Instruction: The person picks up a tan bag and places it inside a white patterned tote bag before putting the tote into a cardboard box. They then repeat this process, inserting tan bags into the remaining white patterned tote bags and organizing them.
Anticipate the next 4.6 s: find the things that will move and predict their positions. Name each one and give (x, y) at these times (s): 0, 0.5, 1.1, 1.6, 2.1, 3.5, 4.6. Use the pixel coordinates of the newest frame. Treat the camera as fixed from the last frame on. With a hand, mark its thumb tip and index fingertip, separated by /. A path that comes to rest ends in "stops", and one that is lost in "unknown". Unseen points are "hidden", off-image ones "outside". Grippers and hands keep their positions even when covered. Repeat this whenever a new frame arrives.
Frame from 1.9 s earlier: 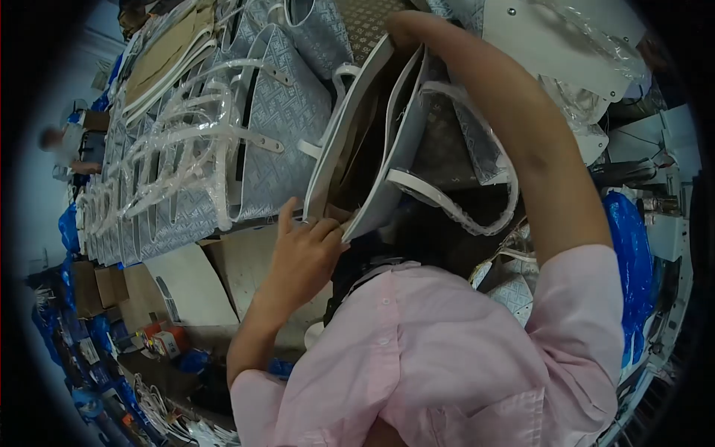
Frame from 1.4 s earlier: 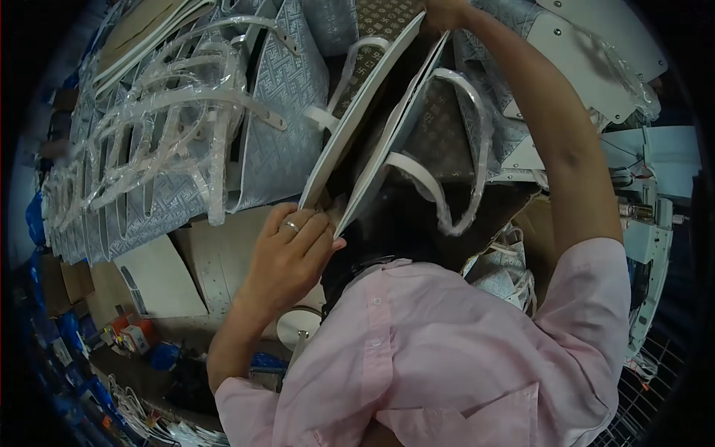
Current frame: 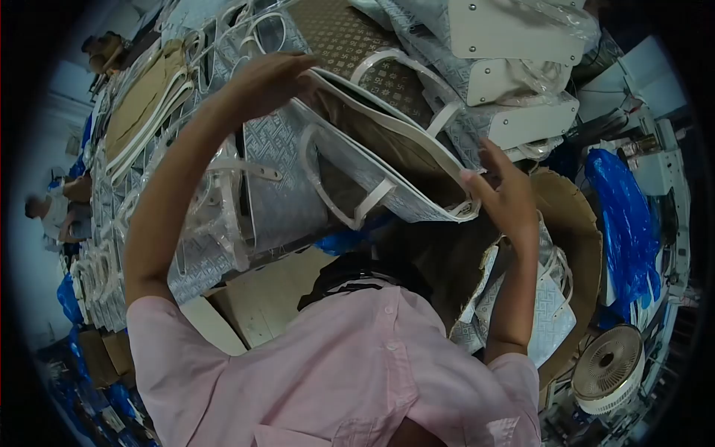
white patterned tote bag with tan lining: (378, 156) (375, 127) (361, 124) (361, 120) (359, 123) (366, 115) (409, 124)
left hand: (315, 93)/(327, 71) (305, 81)/(334, 61) (346, 88)/(367, 68) (362, 85)/(378, 66) (365, 84)/(379, 66) (323, 75)/(323, 72) (443, 134)/(440, 131)
right hand: (466, 169)/(481, 138) (480, 133)/(474, 115) (437, 104)/(431, 82) (398, 90)/(399, 80) (400, 85)/(398, 77) (438, 94)/(441, 85) (478, 146)/(475, 129)

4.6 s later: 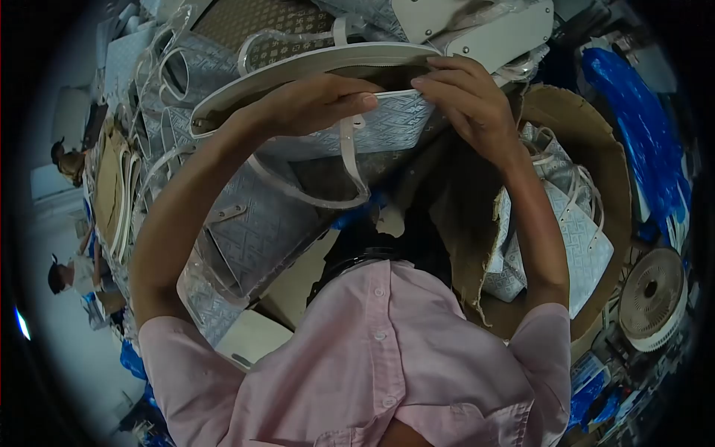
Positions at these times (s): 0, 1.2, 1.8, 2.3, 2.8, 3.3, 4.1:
white patterned tote bag with tan lining: (330, 112) (289, 125) (290, 123) (307, 113) (263, 125) (268, 122) (297, 114)
left hand: (375, 106)/(379, 98) (266, 116)/(261, 136) (277, 124)/(276, 138) (292, 137)/(291, 128) (209, 151)/(216, 127) (215, 150)/(222, 139) (277, 140)/(273, 129)
right hand: (431, 101)/(415, 83) (363, 117)/(330, 107) (341, 123)/(320, 113) (338, 128)/(317, 119) (331, 120)/(305, 112) (353, 118)/(343, 106) (401, 121)/(399, 105)

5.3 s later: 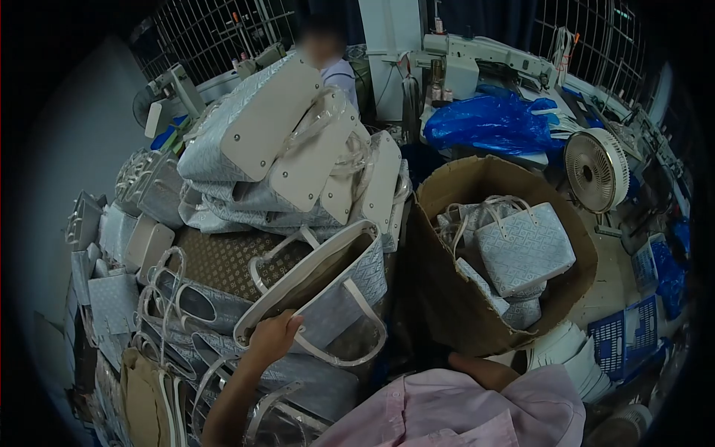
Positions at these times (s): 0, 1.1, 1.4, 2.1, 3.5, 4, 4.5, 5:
white patterned tote bag with tan lining: (324, 285) (329, 292) (325, 285) (331, 288) (314, 305) (311, 333) (336, 333) (390, 336)
left hand: (299, 318)/(294, 318) (300, 325)/(294, 327) (302, 322)/(297, 323) (301, 321)/(297, 320) (266, 352)/(238, 315) (292, 353)/(269, 323) (308, 341)/(293, 311) (354, 279)/(336, 258)
right hand: (425, 361)/(427, 360) (501, 305)/(476, 295) (471, 365)/(469, 358) (440, 352)/(445, 350) (386, 269)/(376, 243) (368, 296)/(323, 271) (383, 299)/(367, 285) (432, 259)/(425, 253)

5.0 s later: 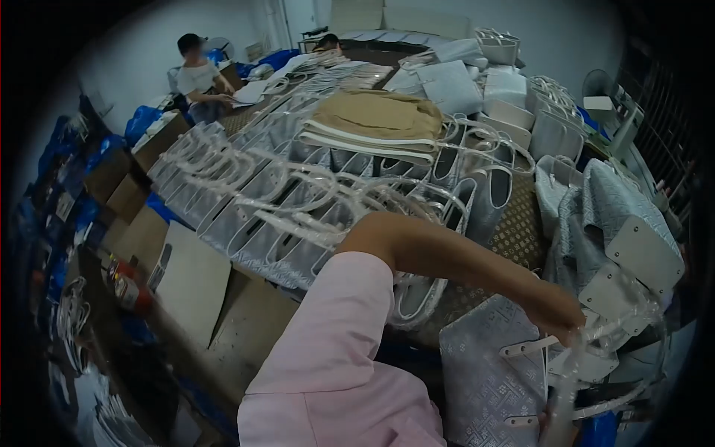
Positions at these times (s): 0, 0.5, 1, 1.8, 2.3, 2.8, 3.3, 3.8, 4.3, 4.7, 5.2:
white patterned tote bag with tan lining: (497, 374) (574, 290) (498, 102) (536, 103) (566, 121) (561, 163) stops
white patterned tote bag, unlined: (492, 188) (492, 188) (492, 188) (492, 188) (492, 188) (492, 188) (492, 188) (492, 188) (501, 206) (525, 279) (523, 290)
left hand: (555, 346)/(568, 331) (477, 203)/(474, 163) (410, 239)/(409, 229) unknown
right hand: (545, 409)/(547, 403) (655, 332)/(653, 319) (581, 107)/(579, 109) (568, 120)/(567, 122) (590, 137)/(587, 140) (536, 200)/(537, 200) (507, 210)/(514, 198) (480, 196)/(484, 187) (515, 214)/(522, 211) (536, 350)/(540, 344) (542, 296)/(539, 278)

